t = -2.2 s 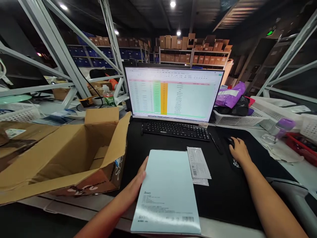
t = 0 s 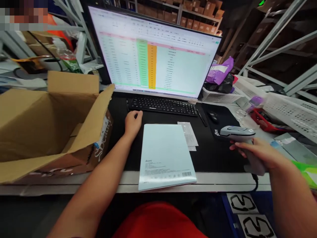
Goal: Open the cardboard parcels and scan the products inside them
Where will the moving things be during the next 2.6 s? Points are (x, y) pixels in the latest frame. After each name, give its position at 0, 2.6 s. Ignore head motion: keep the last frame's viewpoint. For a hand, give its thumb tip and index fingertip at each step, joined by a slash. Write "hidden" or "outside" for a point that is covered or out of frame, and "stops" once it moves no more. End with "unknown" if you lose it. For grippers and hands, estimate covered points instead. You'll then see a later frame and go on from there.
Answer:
light blue product box: (165, 155) (177, 155)
left hand: (141, 111)/(143, 115) (152, 143)/(163, 125)

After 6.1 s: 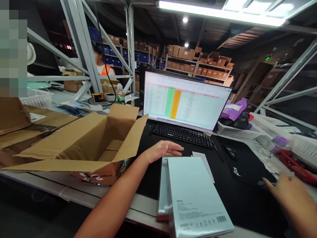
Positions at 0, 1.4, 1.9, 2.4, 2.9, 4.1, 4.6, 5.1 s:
black computer mouse: (230, 152) (229, 148) (224, 143) (229, 148) stops
left hand: (169, 144)/(179, 147) (166, 133)/(163, 129) stops
right hand: (255, 172)/(263, 168) (228, 151)/(229, 146) (221, 146)/(222, 139) (206, 143)/(202, 138) (198, 142)/(196, 138) (198, 141)/(197, 139) (206, 142)/(203, 138) (207, 141)/(202, 141)

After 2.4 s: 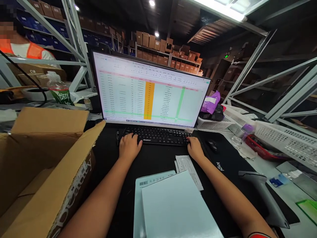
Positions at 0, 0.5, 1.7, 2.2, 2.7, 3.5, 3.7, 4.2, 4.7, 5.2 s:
right hand: (189, 144)/(185, 139) (181, 143)/(179, 139) (181, 142)/(179, 140) (189, 142)/(185, 139) (190, 141)/(184, 141) (181, 143)/(178, 140) (181, 143)/(178, 140) (188, 143)/(182, 142) (176, 141)/(173, 135) (179, 139)/(175, 135)

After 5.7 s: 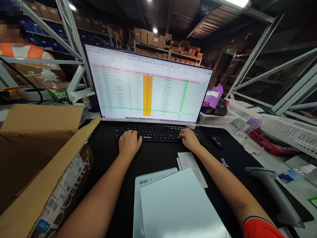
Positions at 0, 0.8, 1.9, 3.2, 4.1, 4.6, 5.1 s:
left hand: (139, 136)/(137, 134) (145, 137)/(143, 136) (142, 136)/(140, 136) (138, 138)/(137, 136) stops
right hand: (185, 137)/(178, 139) (172, 133)/(170, 127) (171, 134)/(169, 128) (210, 142)/(210, 136) stops

